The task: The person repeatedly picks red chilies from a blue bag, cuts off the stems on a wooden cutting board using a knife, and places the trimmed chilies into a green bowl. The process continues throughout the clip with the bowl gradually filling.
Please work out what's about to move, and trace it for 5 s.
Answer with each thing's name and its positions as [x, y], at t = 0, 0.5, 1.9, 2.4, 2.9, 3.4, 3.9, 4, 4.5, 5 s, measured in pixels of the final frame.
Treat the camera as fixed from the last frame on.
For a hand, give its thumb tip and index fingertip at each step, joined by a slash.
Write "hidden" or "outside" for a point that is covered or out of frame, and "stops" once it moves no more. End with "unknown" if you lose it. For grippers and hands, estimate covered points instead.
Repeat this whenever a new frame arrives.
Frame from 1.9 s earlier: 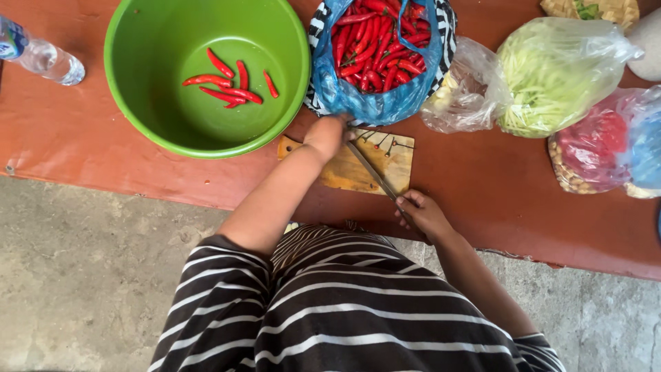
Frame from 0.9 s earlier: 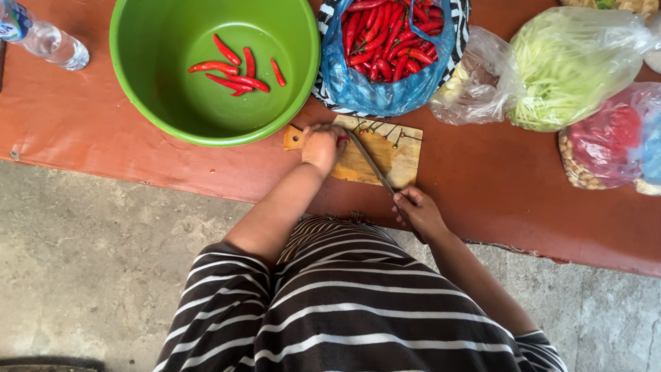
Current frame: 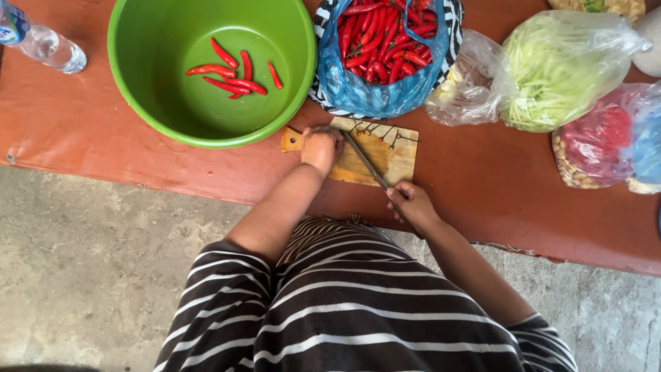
kitchen knife: [380, 181] [390, 182] [386, 181] [387, 182] [389, 181] [396, 181] [387, 186] [387, 186] [386, 186] [381, 184]
red chili: [337, 143] [343, 142] [242, 66] stops
short red chili: hidden hidden hidden [366, 75] [290, 75] [340, 141] [341, 145] [342, 145] [341, 146] [337, 149]
left hand: [341, 143]/[340, 141] [348, 148]/[346, 138] [377, 81]/[379, 67] [371, 84]/[359, 56] [278, 64]/[275, 51] [341, 145]/[337, 137] [346, 149]/[341, 140] [346, 149]/[342, 141] [345, 148]/[342, 146] [345, 148]/[341, 147]
right hand: [389, 190]/[390, 197] [404, 193]/[403, 200] [399, 196]/[398, 200] [400, 194]/[399, 199] [402, 192]/[401, 198] [409, 193]/[407, 199] [399, 199]/[398, 203] [399, 199]/[398, 204] [398, 201]/[397, 205] [390, 195]/[391, 202]

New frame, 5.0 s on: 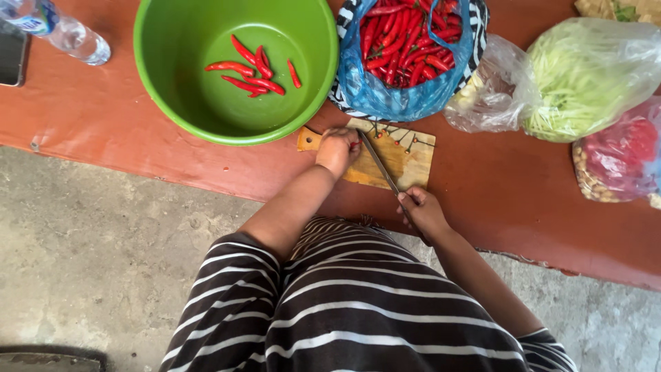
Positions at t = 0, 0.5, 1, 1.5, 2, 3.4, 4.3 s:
kitchen knife: [391, 184] [386, 178] [387, 177] [401, 192] [401, 188] [401, 190] [397, 196]
short red chili: [350, 146] [351, 146] [353, 143] [350, 128] [222, 84] stops
left hand: [357, 146]/[354, 145] [357, 144]/[354, 144] [356, 144]/[354, 142] [350, 137]/[348, 127] [323, 54]/[322, 44] [358, 142]/[364, 132] [363, 145]/[365, 141]
right hand: [400, 195]/[401, 202] [394, 188]/[394, 195] [395, 188]/[393, 194] [413, 200]/[410, 206] [412, 199]/[410, 204] [413, 203]/[411, 209] [406, 210]/[406, 214]

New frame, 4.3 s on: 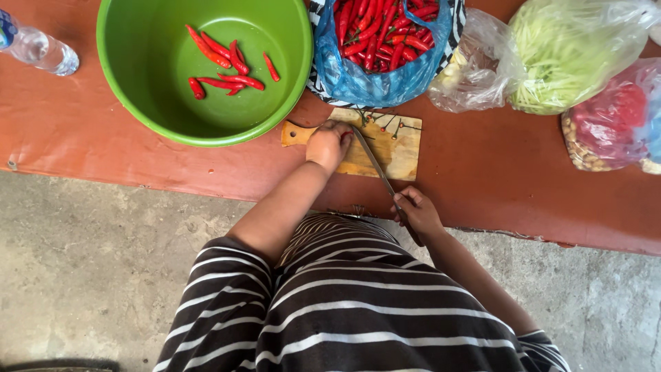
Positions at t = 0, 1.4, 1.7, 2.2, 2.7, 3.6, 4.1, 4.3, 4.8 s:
kitchen knife: [387, 184] [403, 160] [419, 170] [410, 162] [442, 177] [417, 190] [411, 192] [415, 195] [420, 196]
curved red chili: [342, 139] [238, 66] [254, 101] stops
left hand: [349, 135]/[350, 131] [246, 60]/[241, 50] [291, 99]/[296, 89] [348, 122]/[355, 110] [355, 128]/[363, 116] [364, 141]/[366, 120] [377, 120]/[368, 101] [385, 123]/[370, 99] [373, 141]/[369, 108]
right hand: [397, 197]/[397, 201] [411, 172]/[412, 176] [431, 182]/[432, 186] [422, 174]/[426, 179] [448, 189]/[447, 194] [426, 206]/[425, 211] [420, 209]/[419, 213] [424, 211]/[423, 216] [428, 210]/[427, 214]

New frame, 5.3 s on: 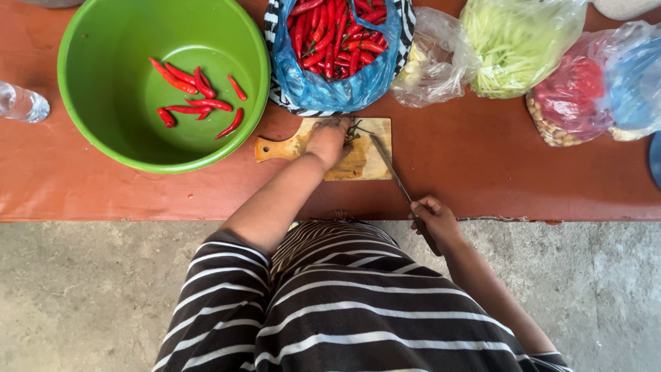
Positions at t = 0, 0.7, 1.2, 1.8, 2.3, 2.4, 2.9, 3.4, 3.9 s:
kitchen knife: [404, 190] [404, 185] [404, 188] [409, 187] [414, 178] [416, 176] [409, 174] [415, 175] [415, 175]
bunch of chili stems: [352, 131] [350, 133] [357, 125] [359, 129] [353, 127] [351, 126] [345, 124] [340, 118] [428, 95]
clear plastic bag of scraps: [432, 60] [432, 60] [432, 60] [432, 60] [432, 60] [432, 60] [432, 60] [431, 61] [447, 75]
left hand: [349, 150]/[350, 124] [346, 150]/[346, 124] [364, 130]/[347, 112] [357, 131]/[352, 112] [349, 125]/[351, 114] [350, 125]/[351, 117] [348, 131]/[346, 115] [354, 122]/[348, 106] [436, 70]/[437, 72]
right hand: [414, 204]/[414, 209] [415, 197]/[413, 203] [415, 199]/[413, 205] [418, 199]/[417, 205] [421, 194]/[423, 195] [422, 195]/[426, 192] [415, 189]/[424, 178] [452, 79]/[468, 74] [469, 115]/[475, 112]

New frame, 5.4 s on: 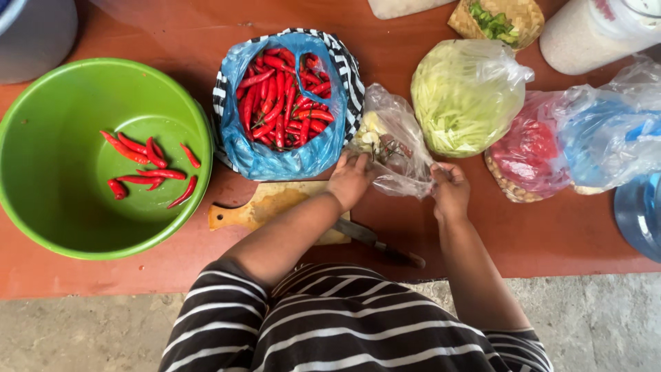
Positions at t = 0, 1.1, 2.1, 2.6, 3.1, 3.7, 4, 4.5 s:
clear plastic bag of scraps: [393, 142] [378, 162] stops
left hand: [366, 180]/[378, 172] [352, 218]/[360, 194] [296, 210]/[293, 200] [370, 174]/[367, 176] [299, 187]/[300, 180] [256, 117]/[256, 110] [248, 87]/[255, 79] [262, 74]/[261, 69]
right hand: [434, 165]/[436, 166] [402, 182]/[416, 172] [383, 249]/[394, 237] [384, 255]/[394, 243] [375, 260]/[381, 243] [377, 258]/[381, 247] [375, 256]/[378, 244] [372, 254]/[375, 244]

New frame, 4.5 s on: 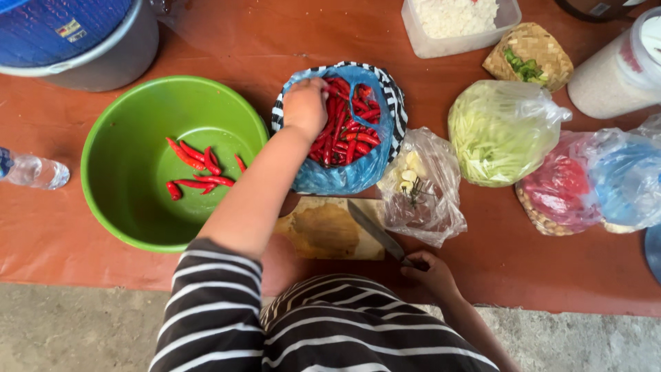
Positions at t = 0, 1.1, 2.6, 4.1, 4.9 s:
kitchen knife: [391, 246] [373, 268] [366, 265] [380, 264] [384, 267]
red chili: hidden [338, 218] hidden hidden [187, 206]
left hand: [324, 92]/[323, 88] [337, 223]/[337, 219] [334, 218]/[335, 217] [176, 175]/[158, 162] [323, 143]/[321, 137]
right hand: [404, 271]/[407, 262] [386, 287]/[386, 287] [379, 277]/[378, 280] [400, 279]/[398, 281] [399, 282]/[399, 285]

